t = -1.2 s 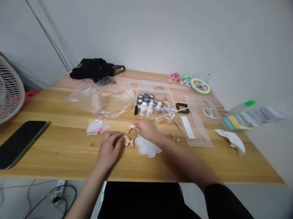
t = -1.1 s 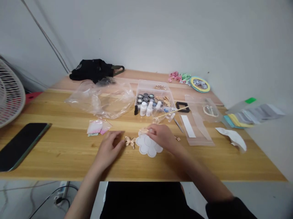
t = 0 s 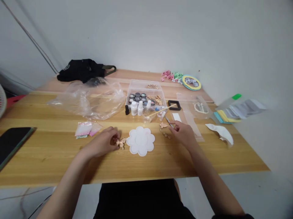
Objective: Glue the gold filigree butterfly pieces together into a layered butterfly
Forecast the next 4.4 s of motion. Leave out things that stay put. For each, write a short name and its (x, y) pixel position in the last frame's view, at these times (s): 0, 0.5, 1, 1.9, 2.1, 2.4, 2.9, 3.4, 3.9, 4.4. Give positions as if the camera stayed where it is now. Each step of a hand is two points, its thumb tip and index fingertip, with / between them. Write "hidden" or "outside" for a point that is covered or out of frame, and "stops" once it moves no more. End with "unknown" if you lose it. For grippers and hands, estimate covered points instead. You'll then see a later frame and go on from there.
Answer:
large gold filigree butterfly: (121, 144) (140, 139) (152, 137) (157, 144) (158, 146) (155, 149) (154, 153) (153, 153) (152, 156) (153, 159)
white tissue: (222, 133) (222, 133) (222, 133) (216, 130) (180, 147) (165, 140) (161, 143) (157, 145) (159, 150) (161, 147)
left hand: (117, 145)/(118, 141) (139, 141)/(142, 135) (154, 138)/(153, 137) (157, 142)/(156, 144) (158, 145)/(158, 148) (157, 147)/(155, 150) (153, 151)/(152, 155) (150, 152)/(151, 154) (151, 154)/(152, 156) (152, 157)/(151, 159)
right hand: (170, 127)/(168, 124) (145, 136)/(141, 134) (155, 137)/(153, 135) (218, 130)/(212, 125) (188, 141)/(176, 136) (171, 137)/(160, 135) (167, 138)/(156, 140) (160, 144)/(152, 146) (161, 148)/(154, 151) (164, 144)/(152, 148)

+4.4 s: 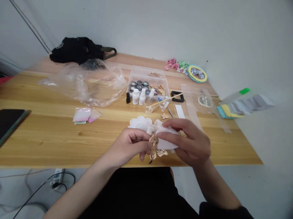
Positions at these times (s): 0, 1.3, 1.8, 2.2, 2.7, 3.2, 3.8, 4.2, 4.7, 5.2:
large gold filigree butterfly: (156, 148) (154, 138) (146, 124) (146, 124) (146, 124) (141, 117) (138, 103) (128, 101) (129, 103) (130, 105)
white tissue: (166, 137) (172, 134) (215, 128) (215, 128) (214, 128) (214, 125) stops
left hand: (155, 146)/(154, 148) (152, 138)/(152, 139) (144, 125)/(142, 128) (145, 126)/(141, 128) (144, 125)/(140, 127) (140, 118)/(136, 119) (135, 107)/(131, 108) (130, 106)/(126, 108) (130, 106)/(125, 108) (131, 107)/(127, 110)
right hand: (170, 134)/(156, 137) (174, 131)/(168, 131) (221, 128)/(220, 124) unknown

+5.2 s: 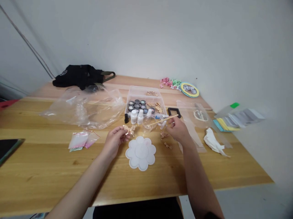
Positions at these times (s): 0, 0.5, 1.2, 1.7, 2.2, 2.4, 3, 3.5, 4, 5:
large gold filigree butterfly: (129, 131) (131, 130) (127, 133) (125, 142) (123, 142) (122, 142) (119, 143) stops
wooden stick: (163, 120) (163, 120) (159, 120) (160, 120) (162, 120) (162, 120) (155, 117) (161, 119) (176, 116) (177, 125)
clear plastic cup: (149, 125) (149, 125) (149, 125) (149, 125) (149, 125) (147, 131) (146, 129) (147, 127) (147, 126) (150, 129)
left hand: (130, 130)/(126, 132) (130, 130)/(126, 133) (127, 133)/(126, 134) (121, 137)/(120, 139) (130, 134)/(132, 130) (143, 137)/(142, 128) (149, 135)/(146, 126) (144, 133)/(145, 122) (144, 133)/(143, 121) (148, 132)/(144, 121)
right hand: (166, 125)/(168, 122) (146, 130)/(153, 122) (153, 125)/(154, 124) (152, 124)/(154, 123) (161, 116)/(159, 119) (161, 116)/(158, 120) (152, 119)/(153, 125) (158, 120)/(159, 130) (173, 114)/(166, 120) (169, 126)/(163, 127)

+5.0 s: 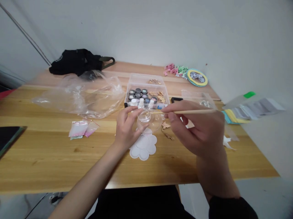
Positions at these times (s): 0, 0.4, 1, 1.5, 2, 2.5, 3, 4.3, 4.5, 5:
wooden stick: (181, 112) (181, 113) (187, 114) (184, 111) (175, 112) (178, 111) (176, 112) (174, 113) (177, 110) (170, 110)
left hand: (147, 122)/(143, 110) (146, 122)/(143, 109) (148, 124)/(144, 109) (151, 128)/(148, 114) stops
right hand: (170, 114)/(163, 116) (170, 115)/(163, 116) (174, 116)/(165, 119) (173, 114)/(165, 118) (166, 115)/(162, 120) (171, 114)/(166, 120) (168, 115)/(163, 120) (166, 117)/(160, 120) (169, 113)/(165, 118) (165, 113)/(163, 121)

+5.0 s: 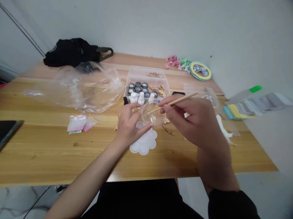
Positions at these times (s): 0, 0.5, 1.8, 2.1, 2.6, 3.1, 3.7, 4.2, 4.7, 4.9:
wooden stick: (172, 103) (172, 104) (171, 98) (169, 95) (171, 96) (174, 98) (177, 99) (179, 97) (174, 96) (178, 97)
right hand: (167, 107)/(164, 116) (166, 107)/(163, 115) (169, 95)/(166, 101) (165, 95)/(164, 101) (166, 99)/(164, 106) (168, 100)/(166, 108) (171, 101)/(168, 109) (173, 99)/(168, 106) (169, 99)/(164, 106) (172, 99)/(169, 107)

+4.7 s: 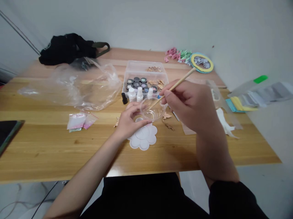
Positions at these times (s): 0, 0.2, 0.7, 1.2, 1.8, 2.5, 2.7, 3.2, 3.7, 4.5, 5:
wooden stick: (172, 89) (176, 89) (173, 90) (174, 97) (170, 103) (173, 98) (169, 105) (167, 102) (167, 103) (170, 98) (172, 99)
right hand: (167, 92)/(162, 99) (170, 92)/(167, 100) (167, 94)/(163, 101) (168, 100)/(168, 111) (167, 105)/(168, 117) (170, 102)/(171, 114) (166, 107)/(169, 120) (164, 104)/(171, 118) (164, 105)/(171, 118) (169, 101)/(173, 113) (169, 102)/(175, 114)

